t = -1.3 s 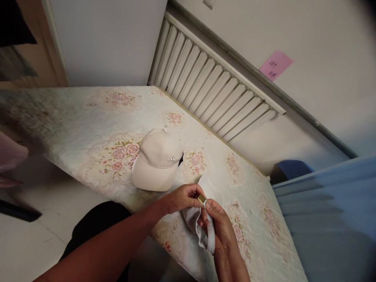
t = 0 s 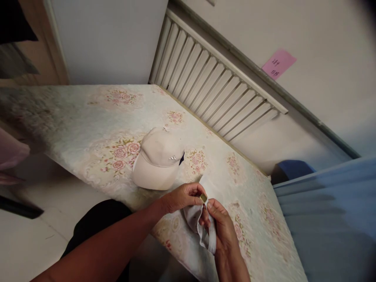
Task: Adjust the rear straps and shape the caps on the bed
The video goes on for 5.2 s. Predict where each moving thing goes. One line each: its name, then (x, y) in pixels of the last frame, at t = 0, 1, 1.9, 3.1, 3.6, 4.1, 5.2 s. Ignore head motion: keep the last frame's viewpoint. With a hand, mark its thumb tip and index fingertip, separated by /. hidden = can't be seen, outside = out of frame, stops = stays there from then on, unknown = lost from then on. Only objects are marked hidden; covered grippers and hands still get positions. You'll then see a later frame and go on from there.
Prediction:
left hand: (205, 203)/(204, 197) (206, 203)/(205, 198) (205, 203)/(205, 199) (205, 204)/(205, 199) (205, 205)/(205, 199) (206, 206)/(205, 200) (202, 214)/(210, 212)
right hand: (208, 203)/(207, 213) (210, 203)/(209, 212) (210, 203)/(209, 212) (208, 205)/(208, 214) (209, 205)/(208, 215) (208, 205)/(208, 215) (201, 211)/(202, 205)

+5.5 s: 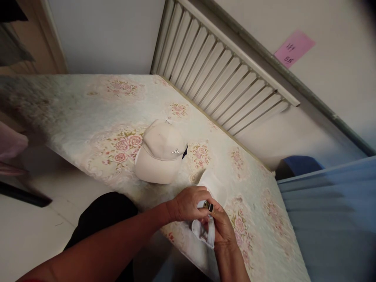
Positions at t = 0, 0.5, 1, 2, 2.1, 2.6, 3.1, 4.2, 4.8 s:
left hand: (206, 210)/(213, 207) (208, 210)/(211, 206) (207, 206)/(211, 202) (209, 208)/(212, 202) (209, 210)/(212, 203) (210, 198)/(209, 197) (208, 195)/(208, 200) (202, 196)/(200, 195) (206, 200)/(202, 201)
right hand: (206, 206)/(204, 198) (210, 205)/(212, 204) (212, 207)/(214, 205) (213, 209)/(212, 214) (212, 208)/(212, 213) (213, 208)/(212, 210) (212, 214)/(208, 212) (231, 221)/(228, 223) (208, 206)/(206, 200)

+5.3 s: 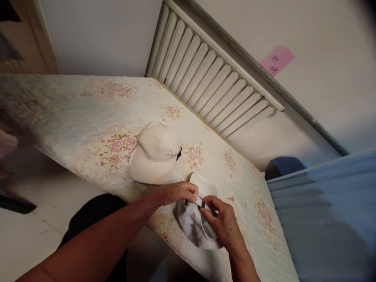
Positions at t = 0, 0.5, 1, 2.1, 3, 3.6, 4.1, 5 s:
right hand: (201, 209)/(202, 206) (204, 211)/(204, 208) (203, 213)/(202, 211) (201, 216)/(201, 211) (217, 220)/(215, 214) (220, 217)/(218, 213) (201, 208)/(200, 203) (202, 213)/(201, 211)

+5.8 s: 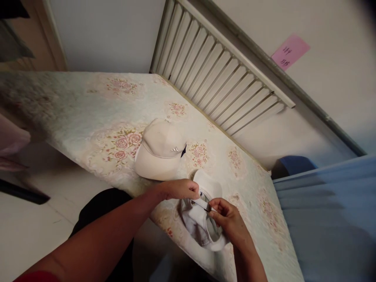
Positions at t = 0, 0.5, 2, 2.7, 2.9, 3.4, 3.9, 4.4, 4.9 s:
white baseball cap with metal buckle: (202, 214) (202, 213) (204, 217) (227, 215) (233, 215) (231, 221) (232, 226) (232, 230) (236, 236)
left hand: (198, 198)/(196, 200) (197, 200)/(195, 201) (198, 206)/(202, 205) (213, 222)/(216, 215) (224, 229)/(227, 219) (226, 243)/(228, 236) (235, 259)/(237, 256) (228, 261)/(231, 260) (237, 268)/(235, 258)
right hand: (209, 212)/(210, 207) (207, 205)/(206, 213) (230, 228)/(223, 221) (254, 200)/(250, 200) (257, 197)/(252, 189) (237, 256)/(232, 250) (233, 254)/(232, 255) (239, 258)/(238, 262) (245, 264)/(241, 267)

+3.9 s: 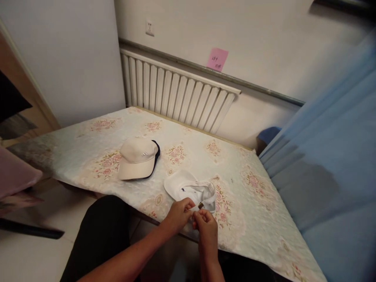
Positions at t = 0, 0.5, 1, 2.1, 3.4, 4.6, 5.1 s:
white baseball cap with metal buckle: (192, 193) (191, 196) (192, 197) (190, 197) (191, 198) (190, 200) (191, 202)
left hand: (193, 213)/(196, 211) (191, 217)/(193, 216) (193, 217)/(192, 212) (194, 211)/(195, 208) (193, 214)/(192, 209) (195, 213)/(195, 212) (197, 217)/(191, 218)
right hand: (195, 212)/(197, 214) (197, 211)/(199, 216) (199, 213)/(200, 217) (197, 212)/(199, 213) (195, 214)/(198, 219) (195, 216)/(199, 216) (196, 218)/(202, 223)

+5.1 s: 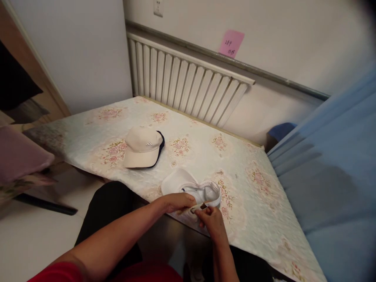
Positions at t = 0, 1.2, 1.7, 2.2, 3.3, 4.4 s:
right hand: (196, 209)/(202, 215) (196, 211)/(200, 211) (196, 212)/(200, 212) (196, 213)/(200, 211) (198, 210)/(203, 218) (204, 207)/(206, 209)

